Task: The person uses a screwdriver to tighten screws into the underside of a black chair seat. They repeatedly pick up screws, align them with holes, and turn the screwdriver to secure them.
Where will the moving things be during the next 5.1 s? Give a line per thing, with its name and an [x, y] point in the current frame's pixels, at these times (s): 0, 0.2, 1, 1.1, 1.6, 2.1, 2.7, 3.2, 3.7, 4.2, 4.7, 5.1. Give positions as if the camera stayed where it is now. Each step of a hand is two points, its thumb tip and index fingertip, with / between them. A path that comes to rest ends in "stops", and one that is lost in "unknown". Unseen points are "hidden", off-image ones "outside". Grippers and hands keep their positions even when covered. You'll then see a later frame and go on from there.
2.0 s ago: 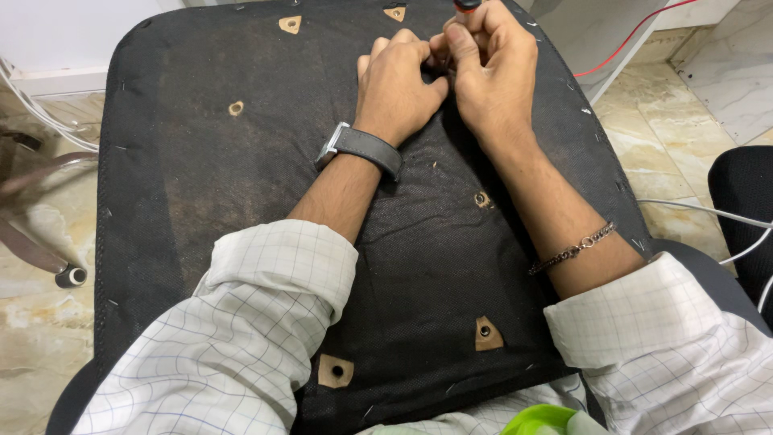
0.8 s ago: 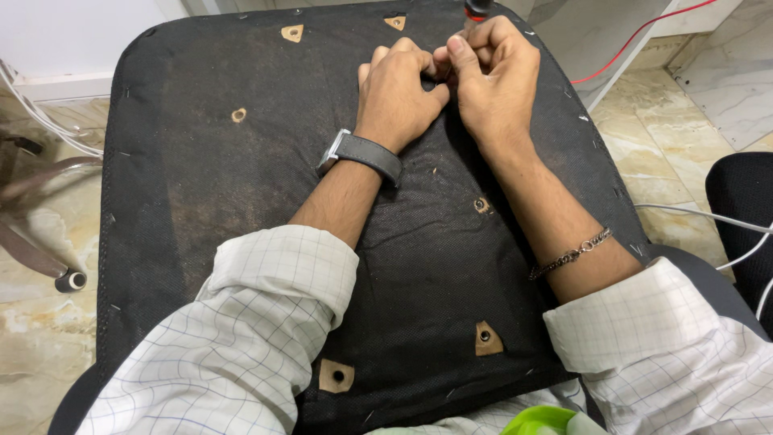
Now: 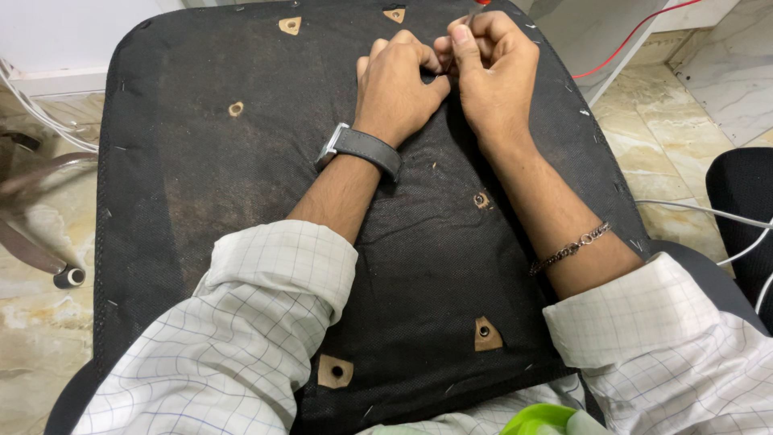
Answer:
red and black screwdriver: [476, 8] [481, 8] [484, 5] [479, 7] [479, 5] [488, 1] [503, 7] [526, 6] [515, 15] [511, 22] [512, 18] [440, 38]
black screw: hidden hidden hidden hidden hidden hidden hidden hidden [438, 90] [438, 90] [370, 123] [309, 153]
left hand: [443, 84]/[437, 73] [444, 85]/[437, 72] [446, 82]/[438, 73] [443, 85]/[437, 74] [444, 83]/[439, 72] [447, 82]/[439, 72] [450, 85]/[434, 72] [445, 81]/[437, 56] [408, 71]/[413, 64] [418, 105]/[410, 85] [389, 78]/[381, 76] [299, 157]/[290, 152]
right hand: [459, 24]/[458, 35] [458, 27]/[471, 40] [462, 24]/[468, 42] [459, 28]/[454, 34] [462, 26]/[468, 36] [471, 21]/[470, 22] [484, 13]/[477, 11] [508, 6]/[506, 22] [494, 24]/[493, 41] [482, 36]/[488, 44] [483, 31]/[488, 45] [412, 65]/[419, 71]

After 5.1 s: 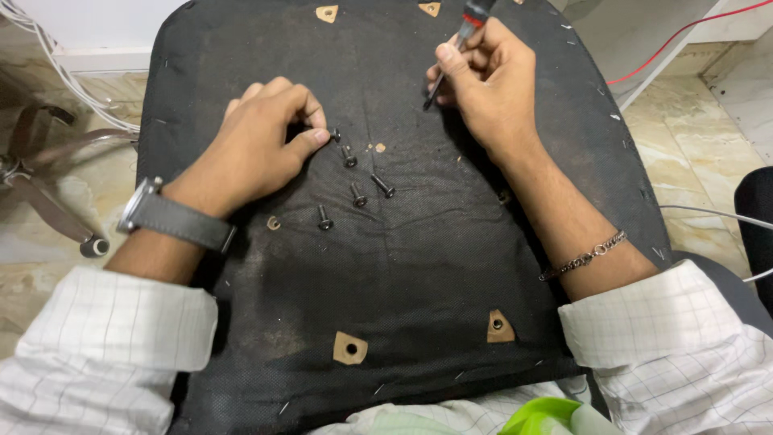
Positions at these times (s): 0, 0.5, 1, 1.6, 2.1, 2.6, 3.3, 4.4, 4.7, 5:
red and black screwdriver: [473, 18] [394, 60] [402, 67] [412, 76] [515, 118] [519, 127] [527, 142] [525, 136] [540, 113] [519, 93]
left hand: [324, 139]/[316, 132] [326, 140]/[318, 135] [325, 144]/[315, 132] [373, 184]/[347, 125] [392, 317]/[337, 190] [416, 190]/[360, 101] [351, 172]/[336, 134] [352, 183]/[346, 145] [322, 172]/[330, 149] [320, 153]/[322, 146]
right hand: [442, 46]/[449, 53] [373, 96]/[380, 93] [376, 97]/[383, 94] [382, 110]/[389, 103] [514, 147]/[505, 153] [520, 155]/[515, 164] [518, 175]/[515, 194] [519, 174]/[515, 199] [527, 138]/[525, 170] [508, 115]/[507, 148]

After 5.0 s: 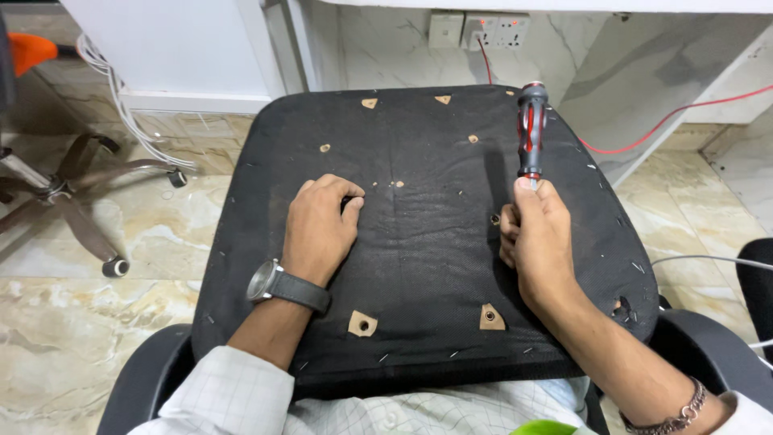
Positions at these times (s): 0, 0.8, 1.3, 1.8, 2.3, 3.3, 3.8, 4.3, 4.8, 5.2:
red and black screwdriver: [530, 160] [498, 140] [521, 156] [432, 196] [420, 205] [409, 221] [398, 222] [393, 216] stops
black screw: hidden [365, 178] [349, 205] [372, 303] [372, 315] stops
left hand: [357, 200]/[358, 194] [356, 175]/[357, 173] [345, 209]/[354, 211] [377, 310]/[371, 310] [371, 325]/[365, 316] [374, 330]/[366, 317] [376, 331]/[359, 321] [377, 331]/[356, 324] [378, 332]/[353, 324] [377, 333]/[350, 322]
right hand: [521, 177]/[520, 203] [497, 163]/[495, 186] [512, 169]/[509, 188] [397, 238]/[394, 241] [388, 251]/[388, 249] [378, 266]/[384, 264] [373, 275]/[366, 278] stops

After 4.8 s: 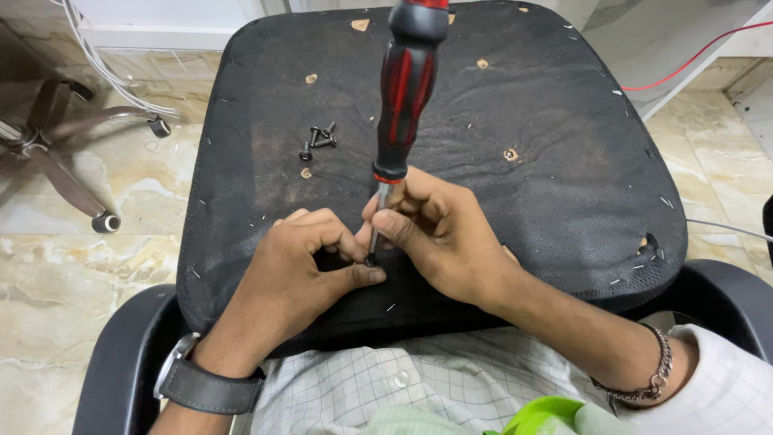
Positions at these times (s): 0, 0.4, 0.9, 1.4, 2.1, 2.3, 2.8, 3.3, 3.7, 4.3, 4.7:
red and black screwdriver: [394, 147] [391, 144] [399, 140] [419, 145] [402, 137] [392, 143] [406, 142] [422, 149] [430, 141] [352, 151] [416, 110]
left hand: [381, 278]/[353, 270] [380, 279]/[350, 268] [380, 279]/[355, 270] [384, 278]/[345, 268] [381, 281]/[353, 270] [379, 281]/[347, 270] [380, 284]/[353, 270] [379, 284]/[354, 265] [382, 279]/[363, 260] [383, 278]/[359, 261] [383, 278]/[368, 263]
right hand: [377, 219]/[371, 215] [379, 213]/[368, 212] [386, 206]/[364, 196] [385, 203]/[367, 204] [374, 212]/[369, 216] [369, 219]/[369, 219] [377, 223]/[373, 208] [381, 223]/[382, 220] [396, 188]/[388, 203] [391, 191]/[383, 201] [415, 175]/[425, 166]

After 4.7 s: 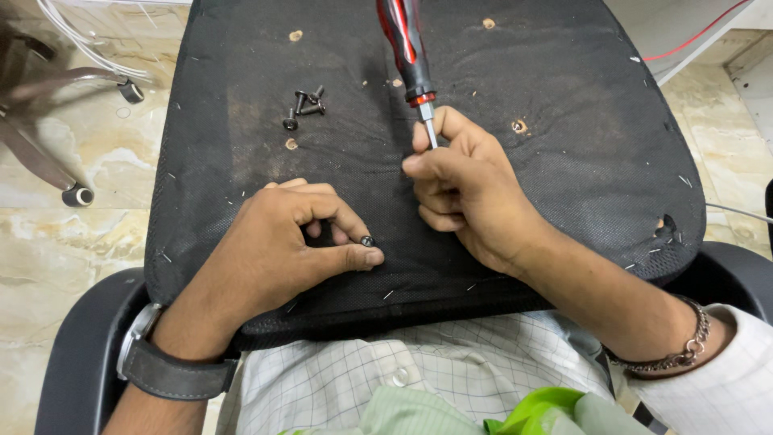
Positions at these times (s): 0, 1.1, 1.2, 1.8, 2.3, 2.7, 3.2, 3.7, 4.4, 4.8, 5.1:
red and black screwdriver: [418, 85] [432, 91] [433, 93] [408, 92] [411, 89] [427, 131] [431, 117] [388, 121] [388, 133] [378, 132] [374, 129]
left hand: [377, 264]/[361, 248] [379, 263]/[360, 247] [378, 262]/[361, 249] [378, 263]/[361, 247] [376, 264]/[360, 250] [379, 264]/[354, 245] [375, 267]/[355, 251] [375, 269]/[342, 264] [369, 268]/[347, 255] stops
right hand: [414, 156]/[425, 147] [399, 178]/[421, 145] [404, 154]/[423, 144] [389, 190]/[412, 159] [398, 156]/[399, 172] [382, 188]/[378, 210] [390, 174]/[387, 200] [363, 201]/[361, 204] [358, 221]/[367, 205] [363, 215]/[367, 206] [364, 216]/[358, 209]

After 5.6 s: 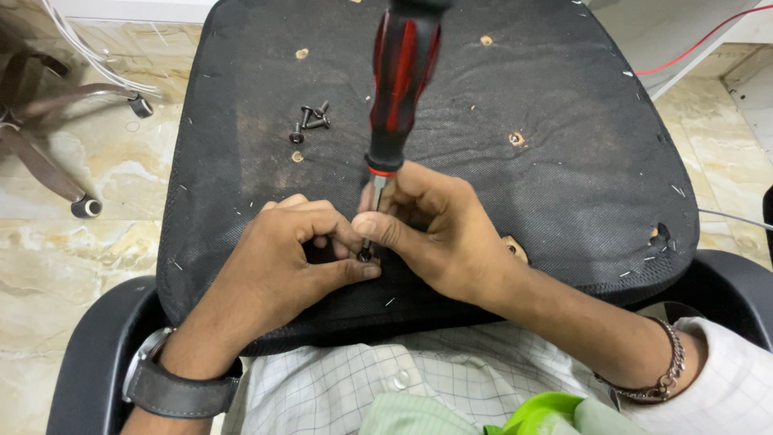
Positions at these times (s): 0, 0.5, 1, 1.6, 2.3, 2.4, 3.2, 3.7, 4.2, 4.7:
red and black screwdriver: [389, 140] [394, 143] [373, 147] [390, 149] [397, 148] [386, 150] [401, 152] [398, 152] [385, 152] [374, 152]
right hand: [360, 222]/[370, 217] [363, 228]/[373, 215] [359, 226]/[383, 230] [363, 220]/[368, 209] [366, 222]/[364, 213] [366, 218]/[354, 217] [366, 226]/[371, 212] [364, 227]/[371, 208] [363, 228]/[367, 228] [359, 230]/[347, 227]

